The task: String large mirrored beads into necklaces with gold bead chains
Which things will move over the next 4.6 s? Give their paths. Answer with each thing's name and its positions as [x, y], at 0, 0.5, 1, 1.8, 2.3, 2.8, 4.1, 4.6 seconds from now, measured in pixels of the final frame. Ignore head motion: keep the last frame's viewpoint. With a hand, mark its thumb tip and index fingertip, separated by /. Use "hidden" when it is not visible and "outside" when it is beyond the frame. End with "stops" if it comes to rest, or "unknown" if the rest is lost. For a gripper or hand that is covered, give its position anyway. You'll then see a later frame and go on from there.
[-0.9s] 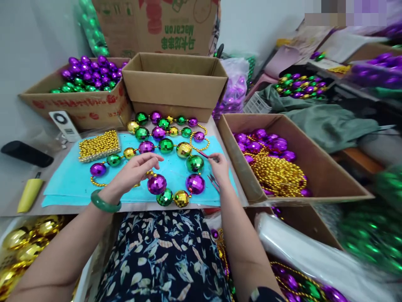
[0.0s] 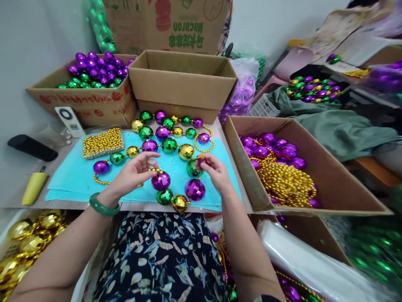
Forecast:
mirrored bead necklace with gold chain: [175, 172] [164, 178] [165, 179] [166, 178] [167, 177] [166, 176] hidden hidden
left hand: [159, 172]/[161, 156] [159, 171]/[159, 158] [160, 173]/[160, 159] [162, 169]/[160, 156] [164, 170]/[162, 157] [148, 175]/[146, 155] unknown
right hand: [202, 162]/[199, 157] [174, 161]/[172, 173] [167, 163]/[170, 175] [171, 166]/[174, 171] [171, 166]/[176, 170] [204, 150]/[202, 157] unknown

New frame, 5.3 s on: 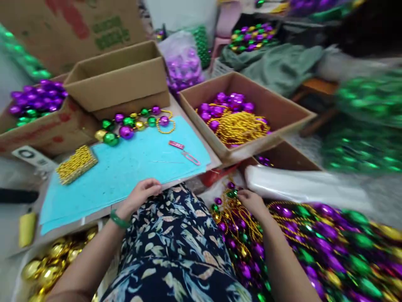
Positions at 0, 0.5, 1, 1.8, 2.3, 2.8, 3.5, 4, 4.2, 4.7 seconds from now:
long beading needle: [158, 161] [158, 161] [158, 161] [158, 161] [158, 161] hidden hidden [134, 151] [133, 152] [127, 157]
left hand: [161, 186]/[161, 187] [127, 176]/[130, 177] [122, 175]/[125, 175] [120, 178]/[122, 179] [131, 164]/[135, 164] [168, 163]/[171, 161] [162, 159]/[167, 159] [134, 152]/[135, 153] [132, 152]/[133, 153] [125, 154]/[128, 155]
right hand: [235, 190]/[234, 192] [154, 160]/[152, 161] [140, 169]/[140, 172] [198, 180]/[198, 183] [194, 157]/[194, 160] [194, 150]/[195, 152] [178, 136]/[176, 136] [168, 135]/[167, 137] [169, 133]/[165, 135] [163, 131]/[163, 133]

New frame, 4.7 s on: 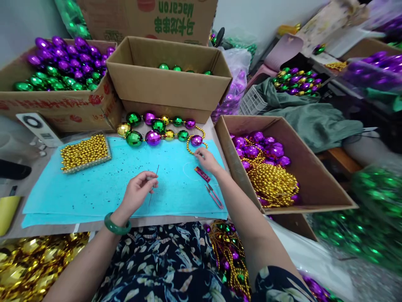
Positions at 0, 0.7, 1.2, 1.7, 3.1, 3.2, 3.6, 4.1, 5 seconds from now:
pink lighter: [203, 174] [203, 174] [203, 174] [203, 174] [203, 174] [203, 174] [203, 174] [201, 171] [190, 185]
long beading needle: [155, 180] [161, 182] [155, 178] [159, 174] [283, 136] [333, 139] hidden hidden hidden
thin white thread: [185, 172] [164, 170] [162, 172] [162, 170] [207, 151] [222, 148] [190, 164] [179, 165] [188, 167]
left hand: [157, 180]/[156, 178] [159, 168]/[162, 167] [157, 171]/[160, 169] [161, 176]/[163, 173] [149, 161]/[154, 155] [149, 157]/[154, 146] [148, 154]/[152, 145] [143, 156]/[151, 146] [156, 163]/[163, 157]
right hand: [195, 155]/[194, 156] [163, 171]/[161, 171] [165, 170]/[164, 173] [163, 173]/[164, 175] [272, 139]/[276, 144] [315, 142]/[323, 147] [286, 170]/[287, 172] [207, 175]/[206, 175] [246, 155]/[245, 153]

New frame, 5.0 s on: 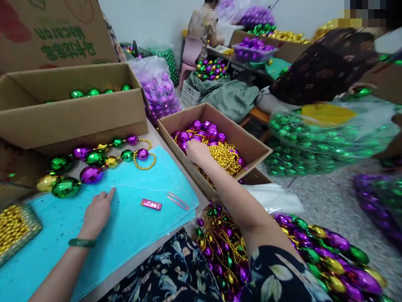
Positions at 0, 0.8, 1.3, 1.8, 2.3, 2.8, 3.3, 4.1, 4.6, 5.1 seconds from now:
large purple mirrored bead: hidden hidden hidden [101, 139] [50, 222] [45, 210] stops
large purple mirrored bead: hidden hidden hidden [130, 159] [98, 180] [68, 201] stops
small green mirrored bead: hidden hidden hidden hidden hidden hidden hidden outside [53, 226] [32, 244]
left hand: [106, 201]/[114, 189] [108, 202]/[117, 190] [113, 200]/[116, 189] [110, 200]/[113, 190] [2, 253]/[17, 251] outside [6, 145]/[5, 139] outside [62, 232]/[63, 209] outside
right hand: [185, 150]/[185, 148] [179, 137]/[179, 134] unknown

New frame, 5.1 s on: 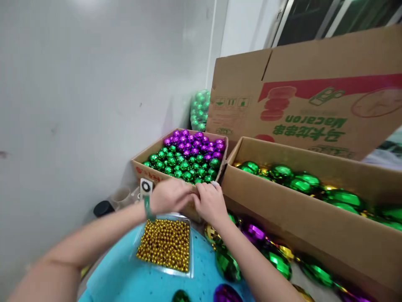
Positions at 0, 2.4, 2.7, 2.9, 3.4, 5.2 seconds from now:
small purple mirrored bead: hidden hidden hidden [193, 143] outside outside
red-printed box of green and purple beads: [182, 168] [191, 171] [192, 170] [194, 171] [186, 177] [186, 177]
right hand: [194, 192]/[196, 191] [196, 195]/[195, 188] [195, 195]/[195, 190] [194, 196]/[195, 190] [245, 227]/[237, 215] [345, 192]/[341, 189]

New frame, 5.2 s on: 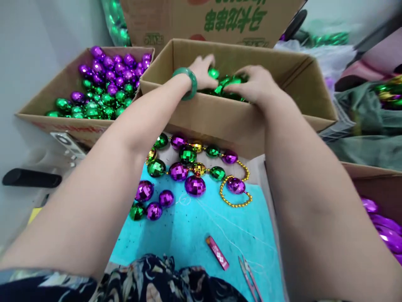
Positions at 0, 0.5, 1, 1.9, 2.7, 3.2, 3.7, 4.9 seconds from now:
large green mirrored bead: [214, 75] [134, 247] [161, 217] hidden hidden hidden hidden [140, 239]
large green mirrored bead: [236, 84] [192, 198] [187, 202] [190, 204] stops
plain cardboard box of green and gold beads: [236, 101] [236, 101] [236, 101] [229, 99] [227, 94] [225, 92] [218, 89] hidden
left hand: [216, 80]/[211, 68] [134, 269]/[140, 237] [158, 234]/[170, 225] [181, 115]/[182, 113] [179, 122]/[180, 123] [180, 121]/[180, 124] [181, 117]/[183, 119] outside
right hand: [231, 77]/[235, 77] [183, 222]/[180, 194] [183, 215]/[183, 195] [203, 91]/[200, 88] [198, 94]/[201, 82] [198, 95]/[204, 83] [200, 97]/[205, 88] unknown

